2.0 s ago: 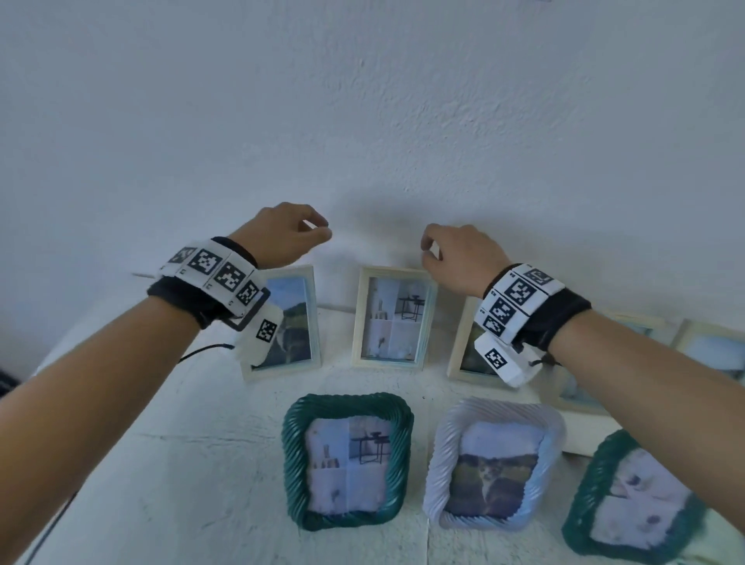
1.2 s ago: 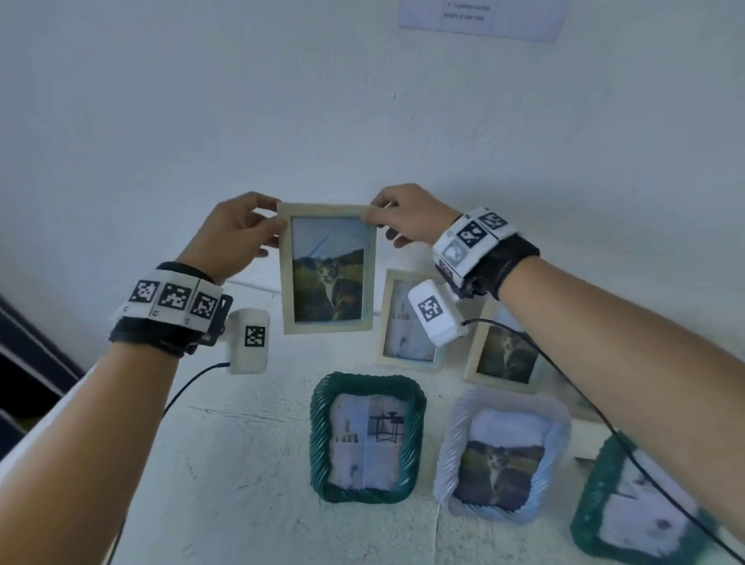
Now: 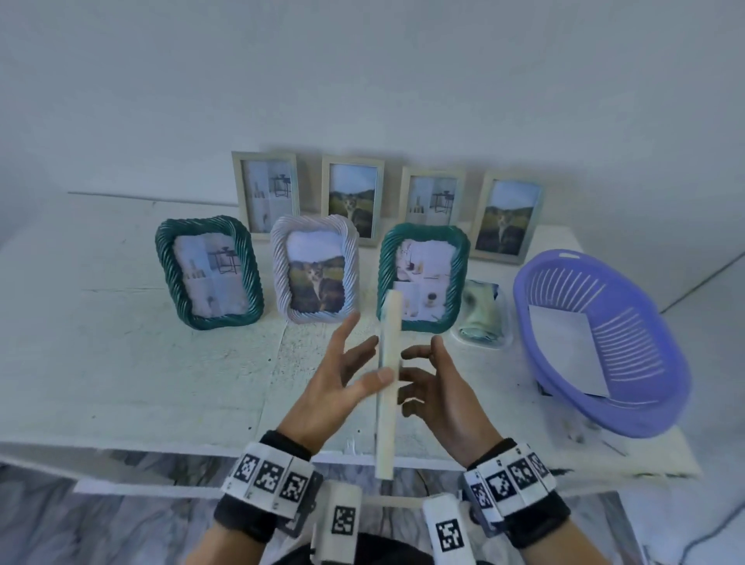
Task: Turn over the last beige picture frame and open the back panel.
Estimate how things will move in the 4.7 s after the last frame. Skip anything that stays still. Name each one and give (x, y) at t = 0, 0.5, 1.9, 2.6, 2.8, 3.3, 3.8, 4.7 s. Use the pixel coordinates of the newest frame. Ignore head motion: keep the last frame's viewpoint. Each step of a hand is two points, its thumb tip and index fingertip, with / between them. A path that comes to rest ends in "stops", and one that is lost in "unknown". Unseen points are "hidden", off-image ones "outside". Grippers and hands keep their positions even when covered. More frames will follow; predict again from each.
beige picture frame: (389, 382) (385, 402) stops
brown back panel: hidden (385, 402) (387, 406) (384, 406) (384, 406) (383, 406) (413, 405) (469, 417)
cat photo print: hidden hidden hidden hidden hidden hidden (366, 405) (384, 405)
left hand: (393, 373)/(361, 311) (352, 394)/(347, 381) (353, 386)/(344, 384) (353, 387)/(345, 381) (353, 386)/(345, 381) (351, 388)/(345, 378) (348, 389)/(345, 377) (351, 393)/(352, 377)
right hand: (432, 338)/(402, 359) (415, 397)/(409, 380) (385, 350)/(401, 344) (376, 471)/(404, 466) (378, 470)/(393, 467) (381, 430)/(396, 412) (405, 412)/(411, 412) (358, 448)/(379, 366)

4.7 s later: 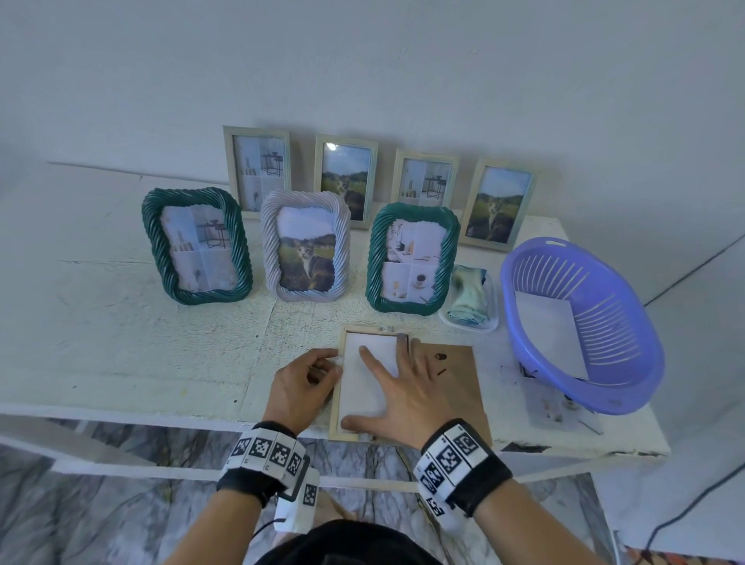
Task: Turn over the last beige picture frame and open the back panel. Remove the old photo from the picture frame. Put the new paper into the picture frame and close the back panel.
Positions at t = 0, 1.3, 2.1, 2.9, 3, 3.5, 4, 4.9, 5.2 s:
cat photo print: (370, 382) (381, 350) (493, 442) (555, 403) stops
white-backed photo paper: (549, 334) (549, 334) (549, 334) (549, 334) (549, 334) (549, 334) (545, 339) (441, 313) (385, 361)
left hand: (338, 369)/(339, 354) (359, 342)/(380, 355) (514, 378)/(518, 336) (538, 369)/(539, 352) (532, 377)/(534, 357) (542, 374)/(537, 354) (546, 374)/(537, 355) (408, 318)/(413, 315) (360, 368)/(358, 362)
right hand: (343, 422)/(367, 344) (394, 361)/(419, 311) (538, 458)/(525, 453) (605, 405)/(609, 424) (630, 410)/(630, 427) (589, 299)/(591, 283) (537, 323)/(536, 280) (483, 319)/(483, 314) (415, 385)/(421, 392)

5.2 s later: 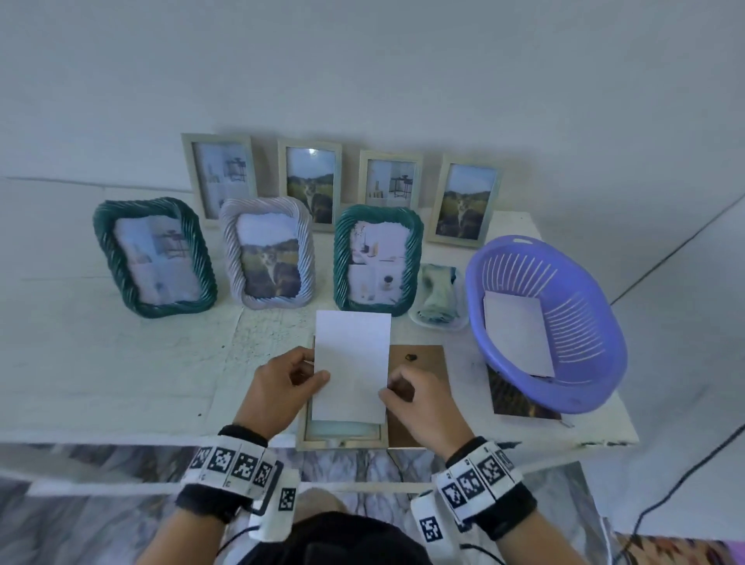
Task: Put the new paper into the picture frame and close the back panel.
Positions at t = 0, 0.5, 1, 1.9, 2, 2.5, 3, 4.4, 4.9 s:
beige picture frame: (343, 408) (342, 392) stops
brown back panel: (419, 390) (419, 390) (427, 389) (341, 389) (341, 390) (343, 389) (344, 389) (343, 385) (344, 382)
white-backed photo paper: (350, 366) (342, 390) (343, 391) hidden hidden hidden hidden hidden hidden
left hand: (325, 374)/(323, 368) (321, 400)/(303, 350) (301, 391)/(303, 366) (302, 393)/(303, 369) (302, 393)/(303, 369) (304, 394)/(305, 368) (301, 396)/(306, 369) (319, 447)/(324, 440) (316, 443)/(311, 407)
right hand: (382, 389)/(387, 395) (372, 404)/(370, 384) (423, 397)/(443, 387) (331, 395)/(360, 382) (332, 394)/(362, 383) (334, 391)/(357, 378) (339, 411)/(348, 388) (340, 411)/(347, 389) (341, 400)/(353, 371)

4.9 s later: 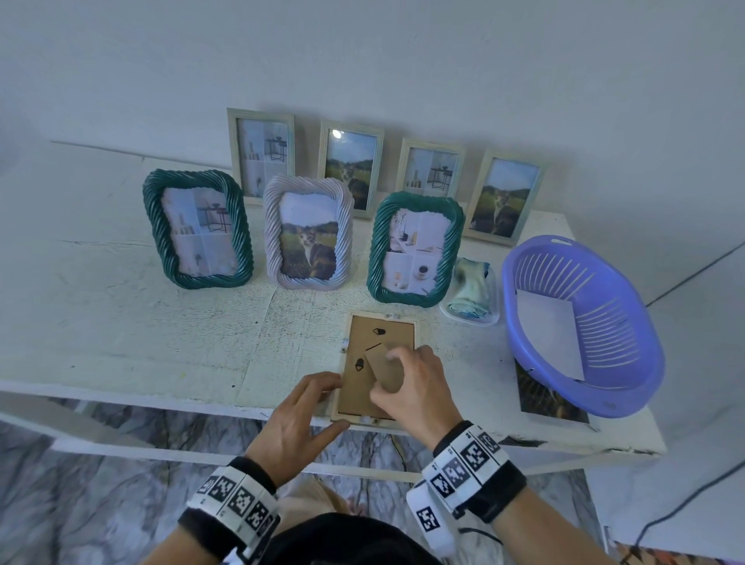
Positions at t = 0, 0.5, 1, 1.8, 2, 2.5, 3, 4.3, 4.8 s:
left hand: (348, 422)/(343, 387) (348, 422)/(338, 378) (349, 421)/(343, 382) (348, 358)/(345, 335) (347, 360)/(343, 339) (348, 360)/(355, 351) (348, 362)/(342, 338) stops
right hand: (374, 383)/(385, 356) (380, 380)/(391, 354) (372, 394)/(384, 378) (421, 367)/(411, 362) (416, 365)/(412, 362) (404, 362)/(421, 364) (402, 333)/(393, 310) (359, 421)/(387, 347) (378, 391)/(394, 345)

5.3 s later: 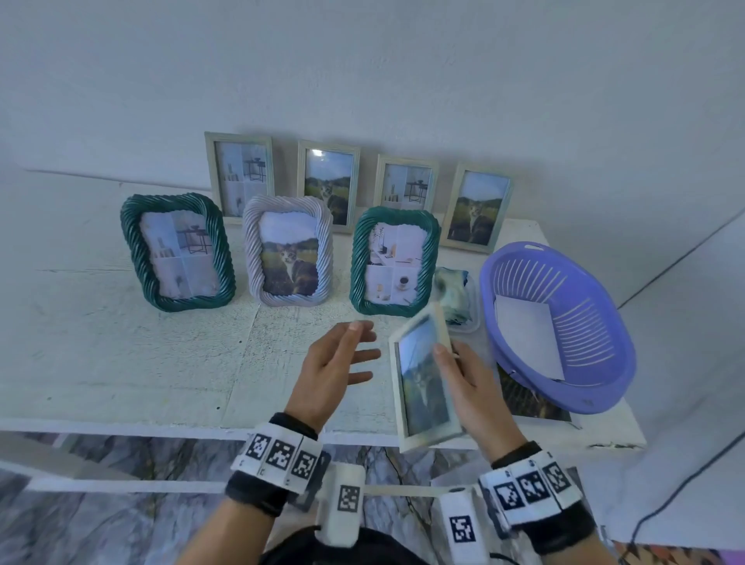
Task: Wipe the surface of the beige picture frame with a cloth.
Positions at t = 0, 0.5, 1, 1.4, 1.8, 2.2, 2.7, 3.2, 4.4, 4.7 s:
beige picture frame: (425, 377) (391, 367) (336, 370) (342, 367) (364, 371) (362, 367) (365, 369) (364, 377) (359, 375) (363, 384)
white-backed photo paper: (424, 377) (391, 367) (336, 368) (342, 366) (364, 371) (359, 367) (363, 370) (361, 377) (359, 375) (361, 384)
light green cloth: (452, 296) (452, 296) (452, 282) (451, 296) (392, 323) (365, 348) (364, 348) (356, 368) (370, 354) (357, 381)
left hand: (353, 324)/(373, 327) (348, 330)/(342, 312) (291, 334)/(291, 307) (296, 332)/(292, 300) (324, 333)/(314, 298) (327, 329)/(317, 292) (329, 331)/(319, 294) (325, 336)/(318, 302) (317, 331)/(310, 298) (321, 340)/(315, 307)
right hand: (439, 347)/(429, 360) (436, 342)/(421, 336) (441, 296)/(453, 272) (444, 319)/(443, 289) (402, 341)/(394, 315) (363, 368)/(351, 348) (368, 359)/(360, 347) (358, 382)/(349, 373) (373, 368)/(362, 356) (361, 390)/(355, 383)

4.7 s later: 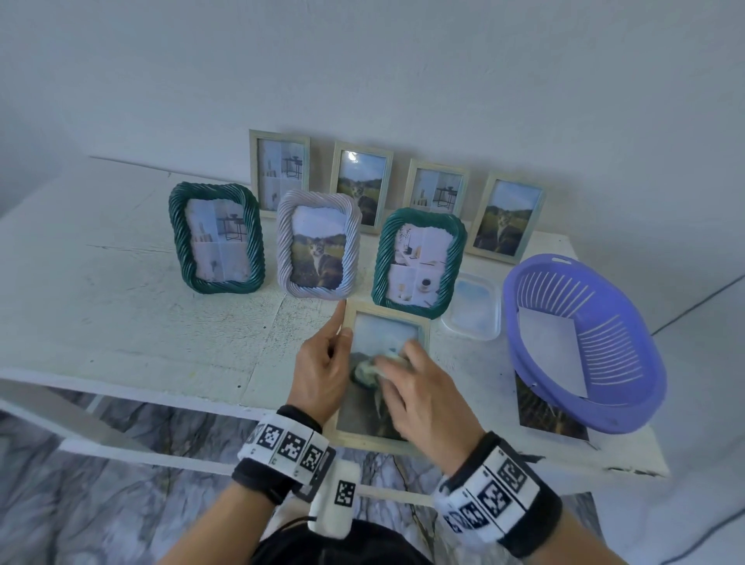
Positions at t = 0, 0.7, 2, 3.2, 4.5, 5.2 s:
beige picture frame: (380, 376) (370, 370) (356, 379) (361, 374) (339, 363) (386, 343)
white-backed photo paper: (377, 376) (369, 370) (356, 379) (361, 374) (339, 362) (386, 343)
light green cloth: (374, 372) (376, 368) (368, 404) (377, 332) (475, 291) (476, 296)
left hand: (342, 330)/(340, 298) (330, 325)/(326, 295) (318, 332)/(314, 304) (328, 329)/(325, 298) (303, 325)/(300, 295) (366, 300)/(355, 296)
right hand: (377, 381)/(371, 374) (377, 387)/(365, 373) (377, 419)/(363, 409) (382, 337)/(387, 337) (455, 318)/(471, 297) (433, 335)/(409, 333)

